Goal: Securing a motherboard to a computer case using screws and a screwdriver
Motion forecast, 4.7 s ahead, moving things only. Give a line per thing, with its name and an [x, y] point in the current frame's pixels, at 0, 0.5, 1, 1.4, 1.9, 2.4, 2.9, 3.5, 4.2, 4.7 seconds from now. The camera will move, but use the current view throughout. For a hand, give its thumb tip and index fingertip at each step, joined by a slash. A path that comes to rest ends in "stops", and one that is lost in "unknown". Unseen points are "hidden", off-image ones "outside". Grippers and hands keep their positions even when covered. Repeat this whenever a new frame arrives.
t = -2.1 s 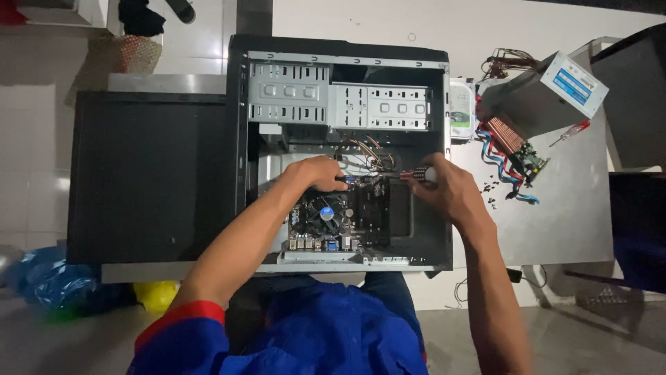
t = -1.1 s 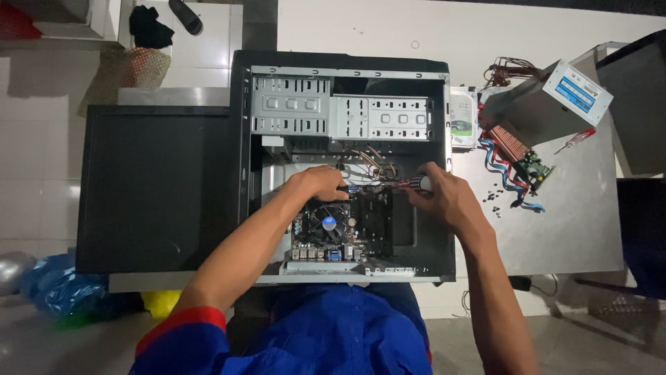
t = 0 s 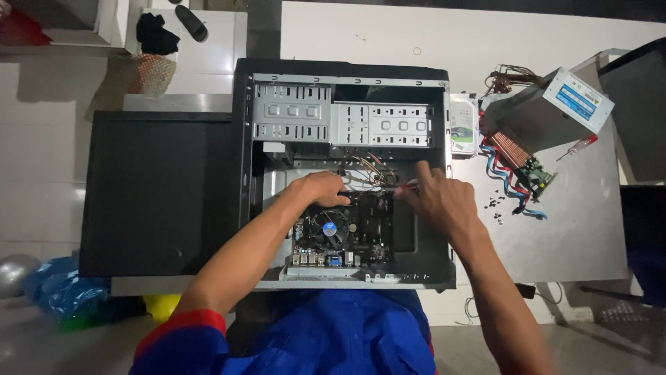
right hand: [403, 191]/[422, 178] [413, 200]/[417, 180] [411, 196]/[414, 183] [405, 193]/[410, 181] [408, 194]/[410, 184] [421, 200]/[415, 185] [404, 198]/[408, 174] [405, 195]/[411, 181] [407, 194]/[408, 184] [414, 195]/[414, 182]

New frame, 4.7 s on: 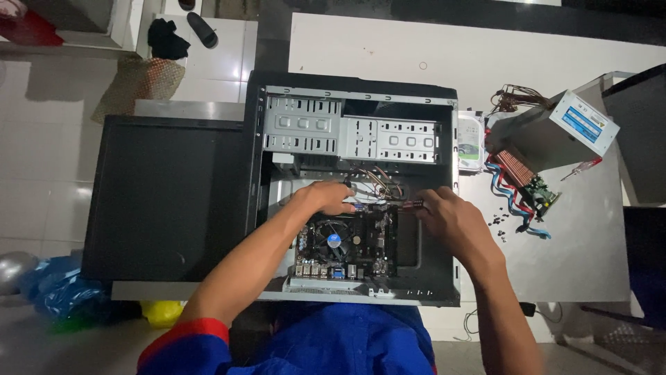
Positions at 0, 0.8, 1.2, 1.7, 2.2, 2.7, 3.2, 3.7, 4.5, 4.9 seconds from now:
red and white handled screwdriver: [408, 205] [407, 201] [410, 204] [407, 202] [408, 203] [414, 201] [390, 203] [381, 204] stops
left hand: [355, 208]/[352, 195] [353, 208]/[350, 197] [354, 206]/[349, 199] [354, 207]/[352, 197] [354, 206]/[352, 196] [355, 205]/[353, 193] [354, 205]/[353, 195] [348, 203]/[352, 194] [339, 201]/[347, 194] [343, 199]/[350, 191]
right hand: [421, 210]/[421, 197] [418, 212]/[415, 193] [419, 211]/[421, 193] [415, 206]/[418, 195] [416, 207]/[419, 193] [422, 213]/[424, 192] [392, 214]/[394, 194] [389, 214]/[384, 196] [379, 212]/[377, 194] [385, 213]/[380, 192]

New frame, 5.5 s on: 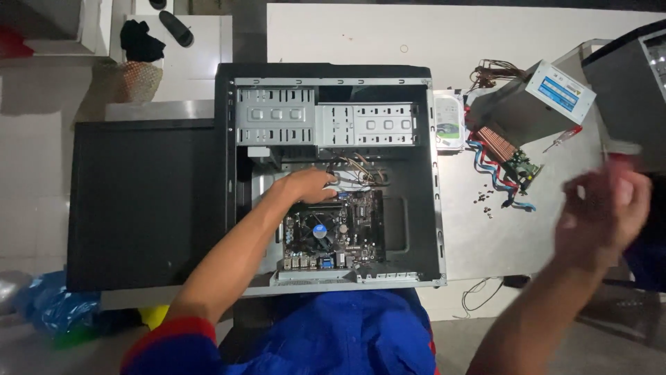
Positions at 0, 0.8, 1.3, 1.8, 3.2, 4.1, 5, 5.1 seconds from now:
red and white handled screwdriver: [618, 182] [494, 189] [501, 169] [466, 161] [380, 151] [362, 149] [360, 161] [363, 161]
bundle of thin multicoloured case wires: [356, 172] [356, 172] [356, 173] [355, 172] [342, 172] stops
small screw: hidden hidden hidden hidden hidden [336, 123] [334, 139] [333, 136]
left hand: [336, 194]/[337, 180] [337, 192]/[336, 182] [337, 194]/[336, 185] [336, 188]/[335, 180] [352, 160]/[359, 152] [335, 130]/[337, 122] [330, 139]/[335, 132] [329, 138]/[333, 131]
right hand: [612, 176]/[620, 178] [483, 187]/[492, 190] [499, 174]/[502, 183] [448, 164]/[449, 155] [348, 157]/[359, 146] [357, 161]/[356, 140] [358, 170]/[355, 151] [359, 170]/[357, 150]

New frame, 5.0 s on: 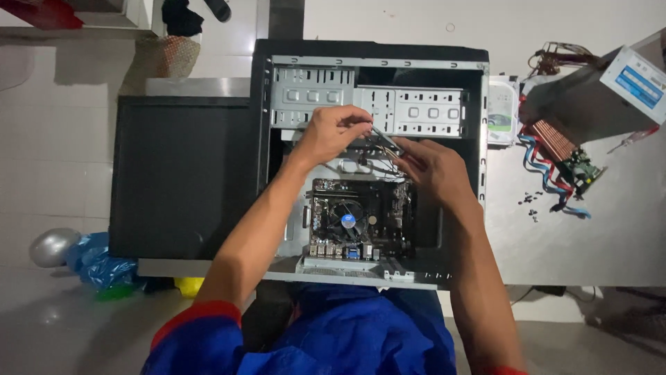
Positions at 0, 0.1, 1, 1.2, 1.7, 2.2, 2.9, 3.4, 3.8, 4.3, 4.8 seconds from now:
red and white handled screwdriver: [398, 152] [401, 152] [400, 155] [398, 154] [397, 152] [399, 156] [399, 156] [400, 157] [397, 154] [387, 159] [390, 139]
small screw: [371, 126] [371, 123] [368, 129] [368, 130] [369, 131] [370, 132] [373, 127] [373, 128] [374, 129] [357, 124] [338, 102]
left hand: [367, 126]/[373, 118] [366, 125]/[371, 117] [363, 128]/[370, 123] [364, 129]/[371, 124] [364, 131]/[370, 126] [367, 129]/[371, 126] [375, 133]/[376, 123] [375, 127]/[375, 118] [375, 128]/[375, 118] [380, 146]/[381, 137] [360, 122]/[364, 107]
right hand: [395, 161]/[393, 141] [396, 162]/[395, 139] [396, 163]/[394, 143] [397, 165]/[394, 144] [397, 165]/[395, 143] [395, 165]/[393, 144] [391, 163]/[390, 145] [390, 164]/[391, 145] [390, 163]/[390, 146] [379, 170]/[388, 147] [393, 163]/[414, 140]

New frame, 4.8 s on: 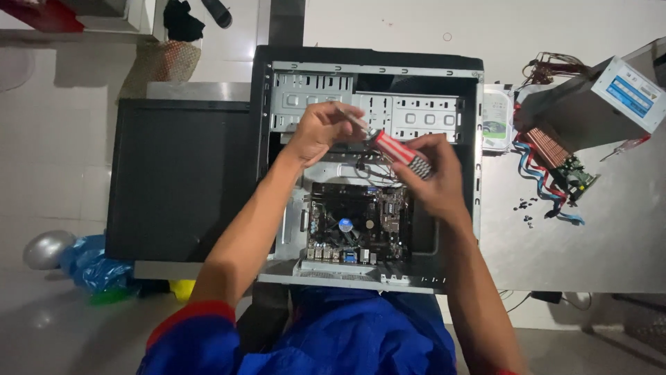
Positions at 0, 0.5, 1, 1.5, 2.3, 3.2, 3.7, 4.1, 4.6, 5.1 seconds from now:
red and white handled screwdriver: [387, 144] [375, 206] [328, 238] [327, 240] [297, 251] [294, 247] [293, 250] [292, 242] [294, 247] [292, 253]
left hand: [357, 127]/[362, 112] [368, 158]/[374, 155] [358, 162]/[357, 158] [358, 162]/[358, 156] [358, 163]/[357, 156] stops
right hand: [389, 168]/[411, 145] [388, 224]/[397, 194] [337, 251]/[332, 232] [332, 251]/[328, 232] [297, 251]/[299, 244] [288, 258]/[299, 239] [293, 265]/[297, 243] [292, 259]/[293, 246] [301, 266]/[281, 248] [302, 266]/[284, 254]

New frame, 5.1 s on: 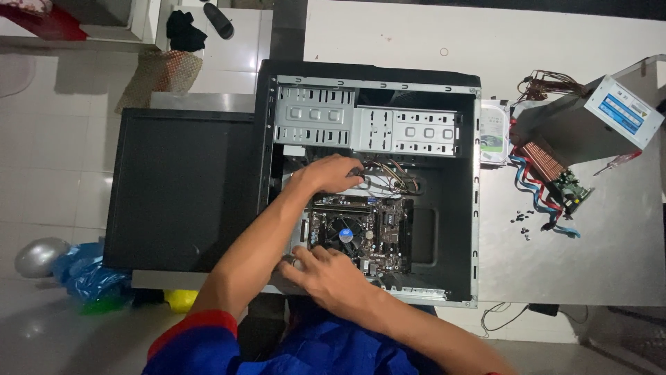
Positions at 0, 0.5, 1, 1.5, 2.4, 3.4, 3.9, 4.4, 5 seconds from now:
right hand: [305, 276]/[287, 264] [295, 274]/[294, 259] [294, 272]/[296, 261] [295, 272]/[297, 259] [297, 275]/[302, 262] [297, 278]/[301, 263] [301, 273]/[291, 260] [314, 279]/[296, 268] [305, 275]/[299, 266]

